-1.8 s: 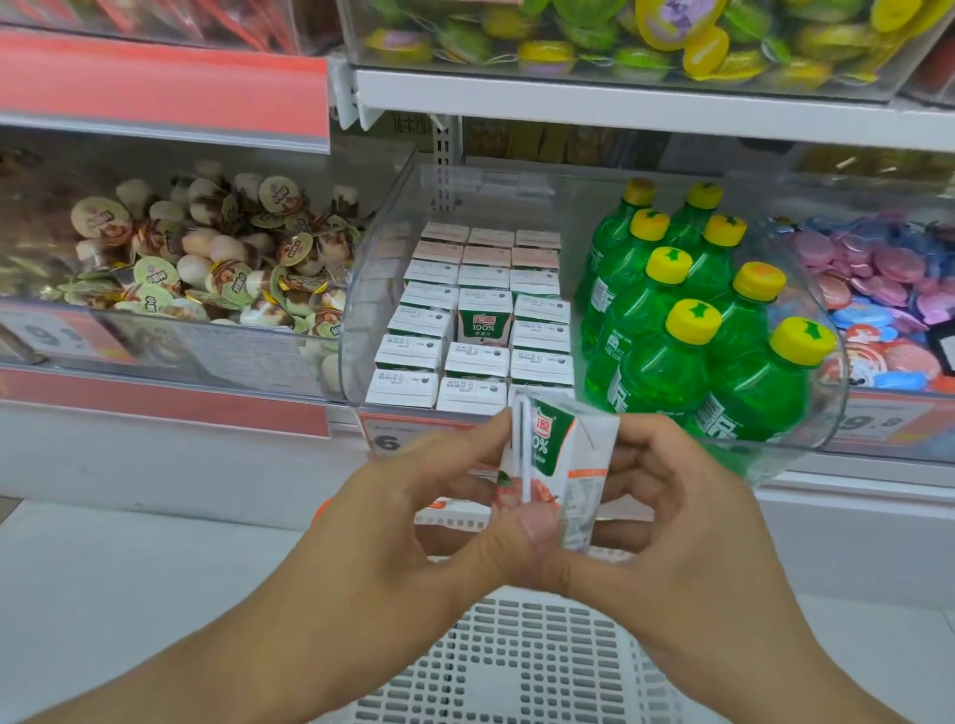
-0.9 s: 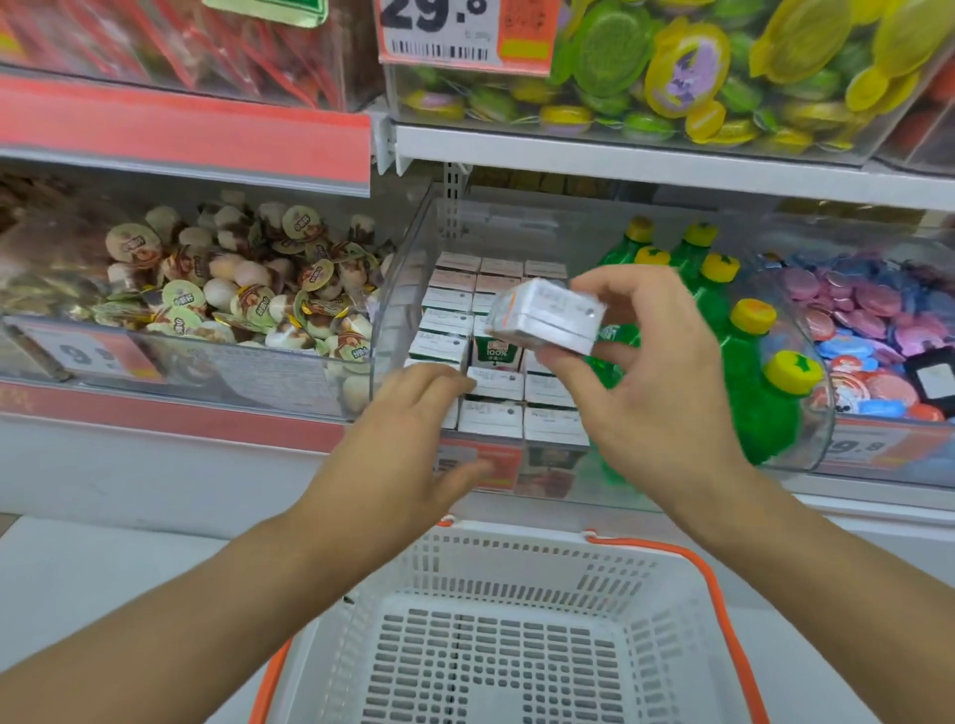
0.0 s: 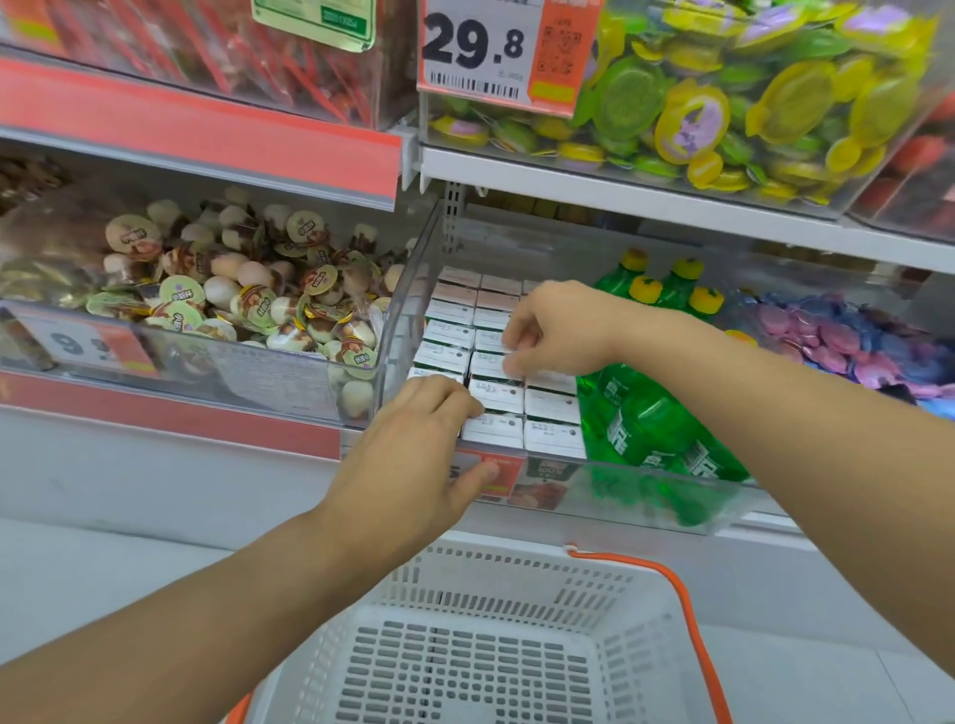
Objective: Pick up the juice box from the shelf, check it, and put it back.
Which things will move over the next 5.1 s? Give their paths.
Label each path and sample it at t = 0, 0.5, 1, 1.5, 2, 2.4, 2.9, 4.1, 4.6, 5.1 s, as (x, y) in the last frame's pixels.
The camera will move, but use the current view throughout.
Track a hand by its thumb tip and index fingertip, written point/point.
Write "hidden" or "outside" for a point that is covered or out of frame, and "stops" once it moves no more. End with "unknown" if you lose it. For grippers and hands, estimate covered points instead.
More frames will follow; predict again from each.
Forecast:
small apple juice carton: (488, 340) (489, 341) (504, 326) (590, 432) (655, 499) (646, 513) (639, 517) (628, 544) (599, 522) (597, 527)
left hand: (499, 460)/(483, 405) (499, 460)/(482, 405) (501, 459)/(485, 401) (566, 445)/(527, 348) (609, 552)/(606, 476) (613, 578)/(603, 488) (618, 580)/(606, 492) (591, 514)/(583, 472) (552, 484)/(574, 462) (548, 484)/(562, 469)
right hand: (502, 360)/(506, 342) (493, 348)/(493, 328) (505, 324)/(506, 300) (616, 425)/(586, 384) (634, 529)/(618, 465) (607, 508)/(585, 492) (631, 544)/(577, 506) (609, 478)/(544, 495) (578, 594)/(545, 455) (637, 603)/(559, 461)

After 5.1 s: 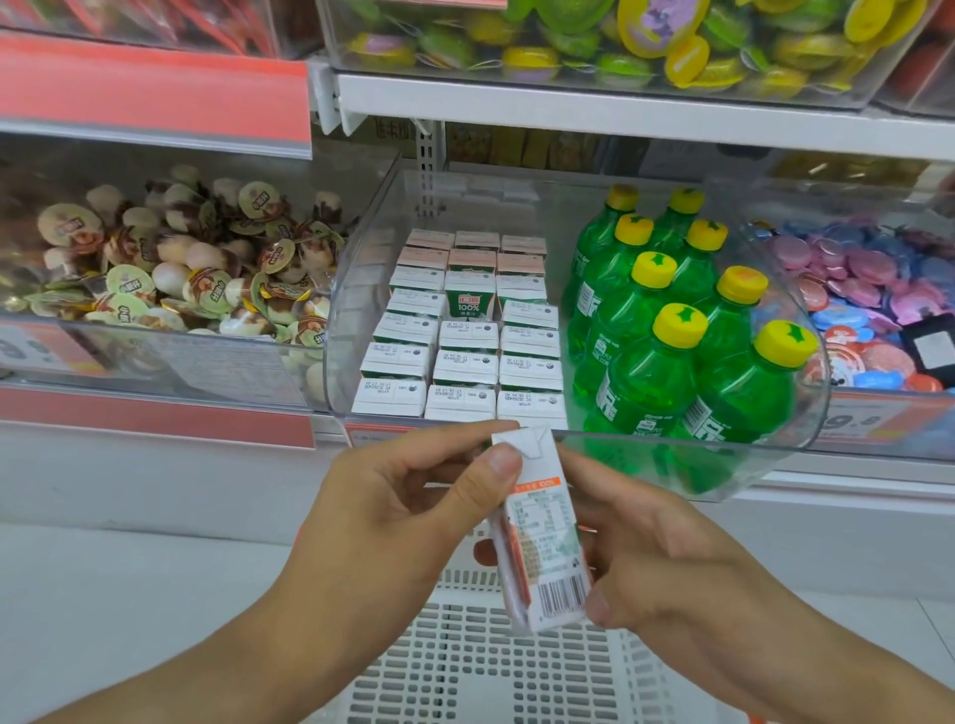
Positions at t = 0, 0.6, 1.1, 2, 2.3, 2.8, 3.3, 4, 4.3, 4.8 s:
small apple juice carton: (539, 527) (535, 519) (548, 526) (528, 513) (528, 496) (547, 537) (529, 510) (509, 478) (511, 483) (533, 532)
left hand: (508, 467)/(530, 446) (522, 476)/(519, 430) (528, 483)/(531, 438) (492, 479)/(508, 414) (516, 482)/(501, 417) (541, 512)/(535, 427) (511, 473)/(523, 417) (477, 446)/(498, 393) (480, 444)/(517, 397) (520, 490)/(541, 459)
right hand: (615, 605)/(521, 438) (530, 588)/(532, 450) (555, 511)/(547, 461) (558, 536)/(525, 466) (570, 582)/(529, 456) (567, 497)/(565, 490) (552, 561)/(548, 470) (550, 568)/(528, 444) (537, 584)/(527, 449) (536, 543)/(543, 471)

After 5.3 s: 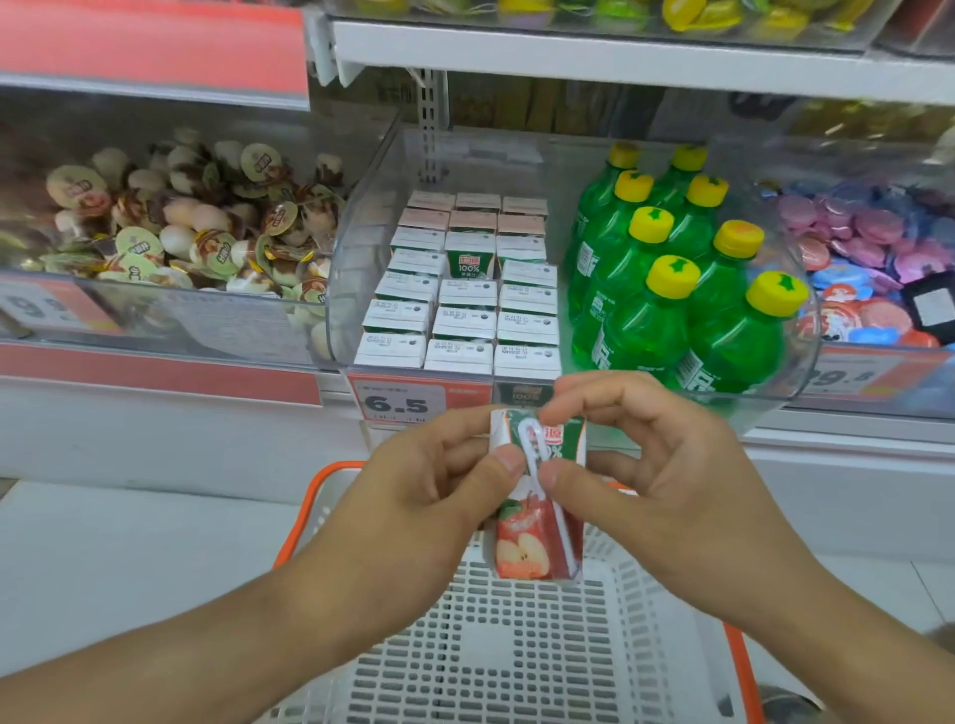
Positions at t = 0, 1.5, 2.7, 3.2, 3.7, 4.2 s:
small apple juice carton: (537, 494) (504, 435) (540, 433) (516, 441) (522, 399) (522, 228)
left hand: (514, 453)/(547, 420) (498, 432)/(484, 360) (542, 481)/(542, 392) (521, 418)/(508, 382) (453, 344)/(474, 350) (479, 364)/(457, 288)
right hand: (531, 476)/(541, 432) (522, 545)/(515, 421) (581, 460)/(546, 376) (546, 482)/(537, 400) (560, 455)/(573, 398) (540, 284)/(593, 213)

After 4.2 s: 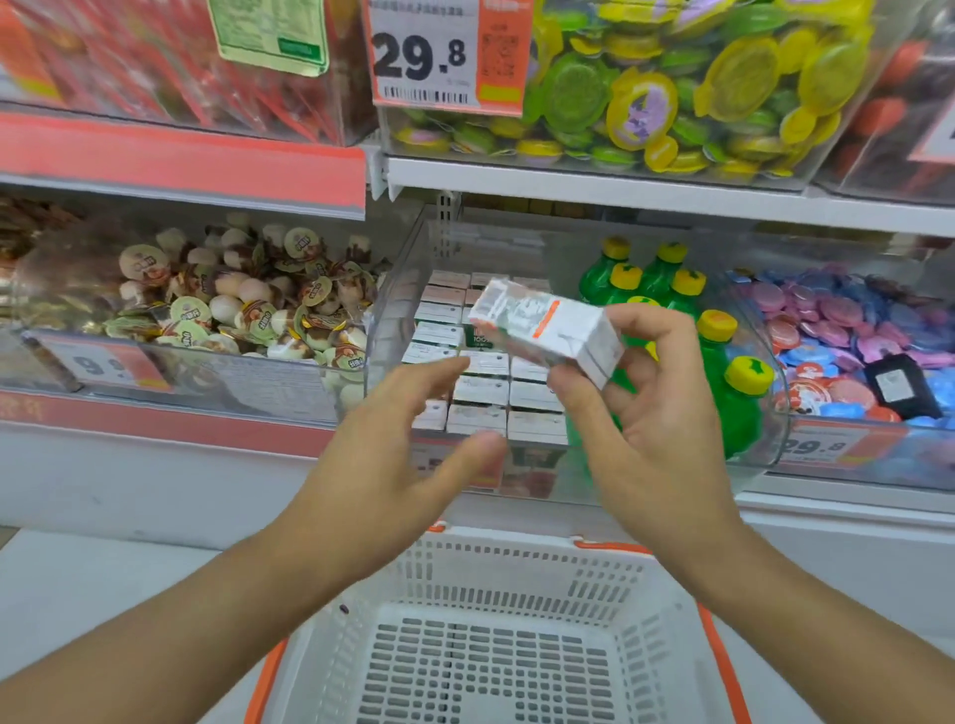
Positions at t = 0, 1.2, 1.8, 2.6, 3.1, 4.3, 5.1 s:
small apple juice carton: (543, 330) (475, 340) stops
small apple juice carton: (476, 328) (476, 328) (481, 317) (495, 297) (535, 433) (545, 443) (528, 493)
left hand: (503, 432)/(483, 365) (482, 447)/(479, 403) (479, 444)/(480, 401) (483, 415)/(473, 370) (492, 449)/(520, 385) (541, 457)/(543, 400) (522, 420)/(537, 390)
right hand: (554, 369)/(597, 320) (488, 335)/(484, 319) (470, 331)/(480, 308) (485, 312)/(490, 278) (523, 455)/(535, 394) (581, 458)/(553, 402) (567, 435)/(521, 481)

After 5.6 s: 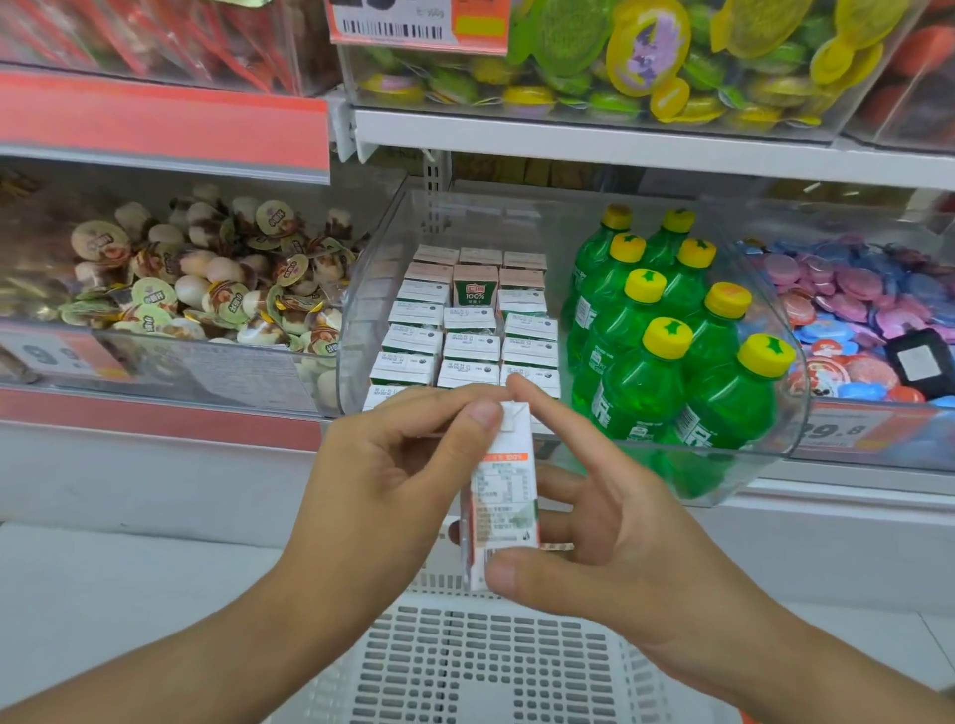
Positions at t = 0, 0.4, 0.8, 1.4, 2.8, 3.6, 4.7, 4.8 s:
small apple juice carton: (500, 494) (498, 491) (498, 481) (533, 490) (500, 497) (532, 521) (537, 500) (528, 482)
left hand: (491, 417)/(520, 397) (481, 406)/(512, 387) (481, 404)/(503, 388) (498, 463)/(517, 400) (515, 446)/(507, 426) (507, 475)/(527, 441) (536, 492)/(520, 416) (509, 477)/(527, 420)
right hand: (491, 575)/(509, 378) (511, 579)/(487, 385) (508, 598)/(500, 390) (574, 423)/(525, 393) (492, 578)/(502, 423) (529, 476)/(512, 446) (551, 509)/(520, 418) (534, 494)/(535, 409)

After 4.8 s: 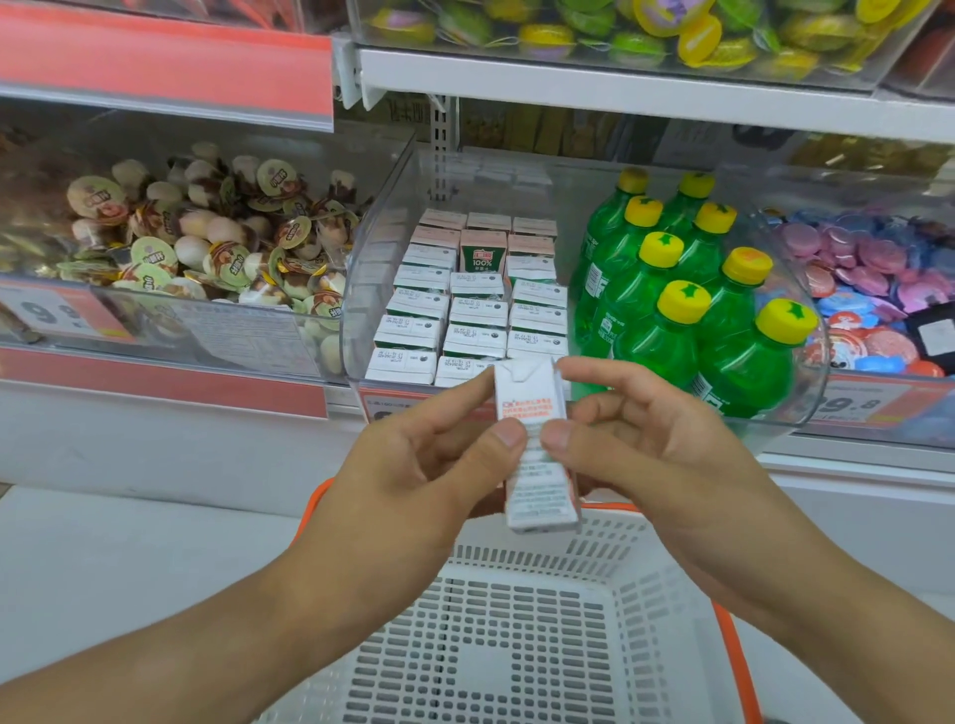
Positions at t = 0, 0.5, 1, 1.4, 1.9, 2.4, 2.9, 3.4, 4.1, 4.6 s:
small apple juice carton: (534, 443) (546, 461) (533, 448) (531, 430) (540, 427) (531, 426) (522, 405) (510, 206) (475, 262) (484, 262)
left hand: (515, 437)/(534, 382) (526, 462)/(556, 430) (510, 453)/(537, 413) (504, 427)/(535, 414) (552, 456)/(558, 362) (552, 461)/(546, 376) (488, 397)/(492, 355) (466, 406)/(462, 323) (476, 395)/(492, 330) (477, 397)/(491, 333)
right hand: (541, 452)/(542, 371) (560, 428)/(556, 388) (534, 474)/(548, 379) (530, 543)/(528, 351) (556, 410)/(528, 378) (587, 423)/(522, 416) (538, 498)/(531, 433) (515, 221)/(538, 179) (476, 271)/(485, 257) (474, 244)/(475, 225)

